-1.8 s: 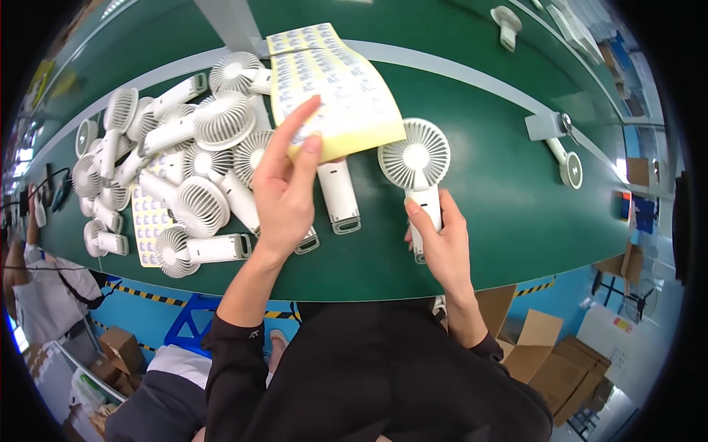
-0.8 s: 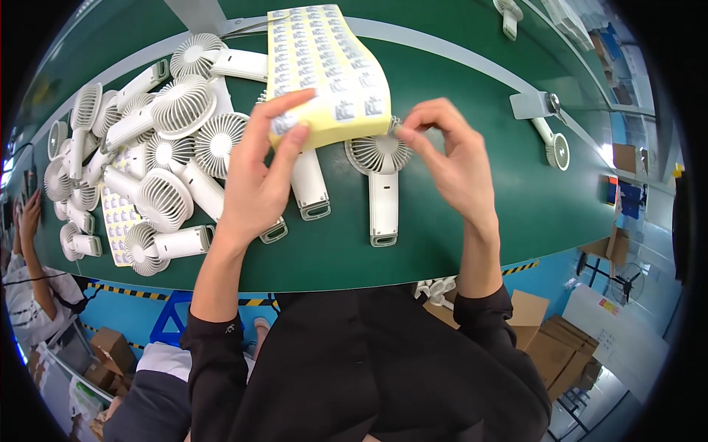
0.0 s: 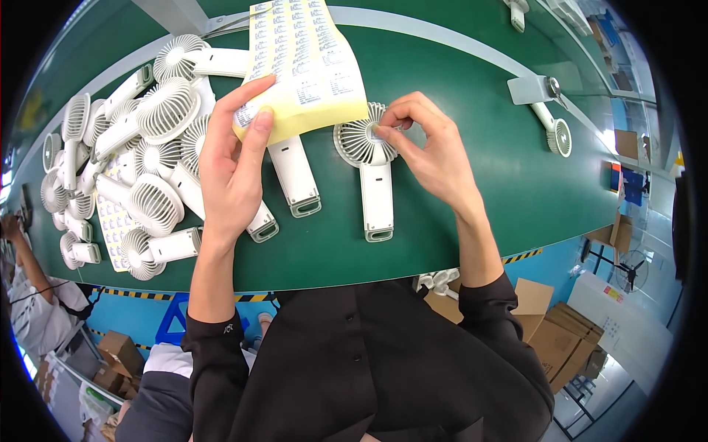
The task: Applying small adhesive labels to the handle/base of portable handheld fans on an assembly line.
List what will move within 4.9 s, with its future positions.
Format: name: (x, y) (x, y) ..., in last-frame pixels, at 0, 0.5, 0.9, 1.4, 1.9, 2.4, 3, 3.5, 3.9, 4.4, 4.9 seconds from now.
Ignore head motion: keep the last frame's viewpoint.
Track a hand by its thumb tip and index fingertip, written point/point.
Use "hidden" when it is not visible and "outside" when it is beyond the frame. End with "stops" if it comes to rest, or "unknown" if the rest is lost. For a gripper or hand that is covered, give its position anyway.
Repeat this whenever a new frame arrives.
yellow label sheet: (301, 69) (294, 63) (286, 58) (273, 60) (286, 61) (293, 63) (286, 59) (303, 54) (317, 53) (319, 34) (312, 68)
white handheld fan: (373, 165) (373, 165) (371, 24) outside stops
white handheld fan: (554, 130) (554, 130) (554, 130) (554, 130) (555, 137) (580, 142) (390, 100) (298, 151) (306, 144) (312, 152) (381, 154)
left hand: (264, 113)/(267, 81) (259, 117)/(260, 84) (240, 119)/(243, 86) (228, 122)/(230, 90) (238, 119)/(242, 88) (252, 124)/(255, 92) (299, 149)/(310, 112) (332, 158)/(328, 115) (336, 167)/(336, 138) (293, 156)/(290, 107) (281, 127)/(283, 83)
right hand: (383, 131)/(389, 126) (382, 148)/(412, 137) (357, 31)/(370, 33) (576, 103)/(561, 97) (539, 134)/(557, 145) (569, 156)/(562, 140) (430, 140)/(374, 127) (333, 172)/(305, 171) (327, 191)/(308, 160) (323, 213)/(342, 171) (377, 179)/(384, 170)

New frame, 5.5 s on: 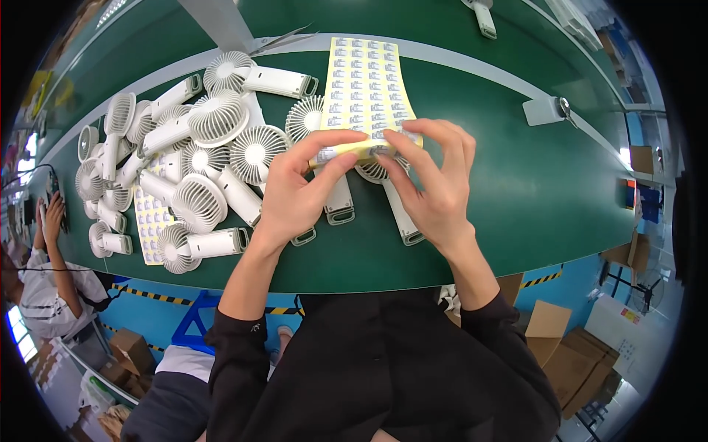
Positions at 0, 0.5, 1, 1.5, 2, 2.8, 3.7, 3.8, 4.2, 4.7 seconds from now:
yellow label sheet: (365, 97) (367, 101) (337, 81) (340, 86) (335, 75) (394, 189) (274, 86) (289, 80) (325, 72) (349, 74)
white handheld fan: (397, 196) (397, 196) (397, 196) (397, 196) (393, 171) outside stops
white handheld fan: (252, 76) (252, 76) (252, 76) (252, 76) (252, 76) (252, 70) (456, 89) (445, 98) (361, 162) (353, 162)
left hand: (350, 157)/(359, 136) (362, 162)/(344, 103) (322, 127)/(311, 85) (324, 130)/(313, 87) (294, 144)/(301, 91) (268, 206)/(339, 189) (279, 140)/(288, 102) (314, 140)/(315, 99) (392, 179)/(393, 147) (386, 191)/(378, 153)
right hand: (392, 157)/(393, 132) (424, 146)/(429, 135) (395, 148)/(398, 144) (394, 148)/(397, 136) (397, 190)/(422, 175) (272, 86)/(275, 62) (442, 114)/(435, 103) (436, 131)/(426, 115) (373, 204)/(350, 166) (359, 216)/(370, 170)

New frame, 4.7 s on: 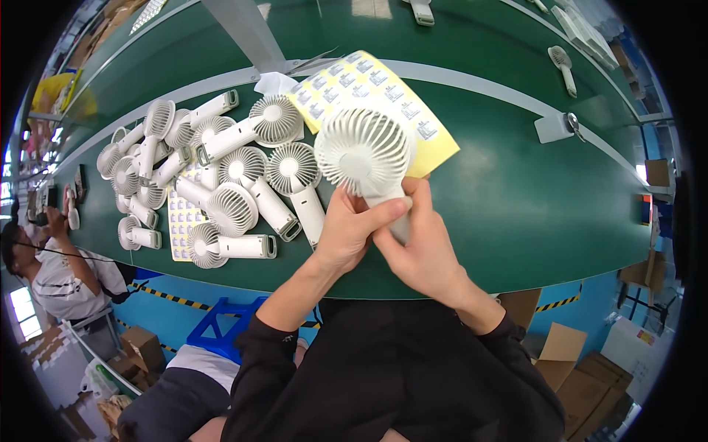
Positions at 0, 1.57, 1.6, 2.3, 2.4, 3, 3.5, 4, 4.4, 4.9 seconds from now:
yellow label sheet: (371, 97) (365, 118) (366, 118) (338, 113) (340, 114) (342, 116) (346, 116) (307, 133) (312, 138) (317, 139)
white handheld fan: (374, 175) hidden hidden (415, 188) (415, 188) (415, 188) (415, 188) (392, 91) outside outside
white handheld fan: (303, 194) (303, 194) (303, 194) (303, 194) (303, 194) (303, 194) (303, 194) (303, 194) (303, 194) (374, 131)
left hand: (402, 201)/(397, 168) (372, 186)/(382, 153) (372, 187)/(382, 154) (325, 141)/(317, 111) (327, 141)/(317, 112) (327, 142)/(319, 112) (331, 139)/(323, 109) (236, 158)/(282, 128) (259, 152)/(282, 134) (278, 175)/(284, 152)
right hand: (378, 224)/(389, 183) (386, 186)/(386, 170) (382, 185)/(380, 171) (419, 160)/(423, 155) (418, 162)/(423, 157) (417, 162)/(422, 157) (423, 142)/(430, 131) (396, 99)/(413, 100) (383, 97)/(394, 88) (378, 161)/(392, 151)

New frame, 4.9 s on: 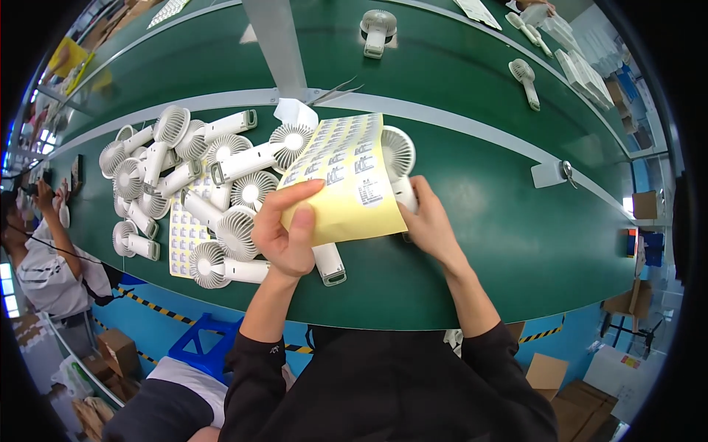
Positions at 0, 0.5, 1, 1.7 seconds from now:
yellow label sheet: (345, 177) (362, 142) (370, 145) (389, 145)
white handheld fan: (397, 175) (464, 186) (379, 221) (383, 215)
left hand: (304, 207)/(311, 184) (360, 196)/(374, 177) (400, 235)/(401, 217) (398, 231)/(398, 211)
right hand: (389, 200)/(402, 191) (451, 205)/(450, 193) (383, 254)/(368, 230) (375, 258)/(370, 235)

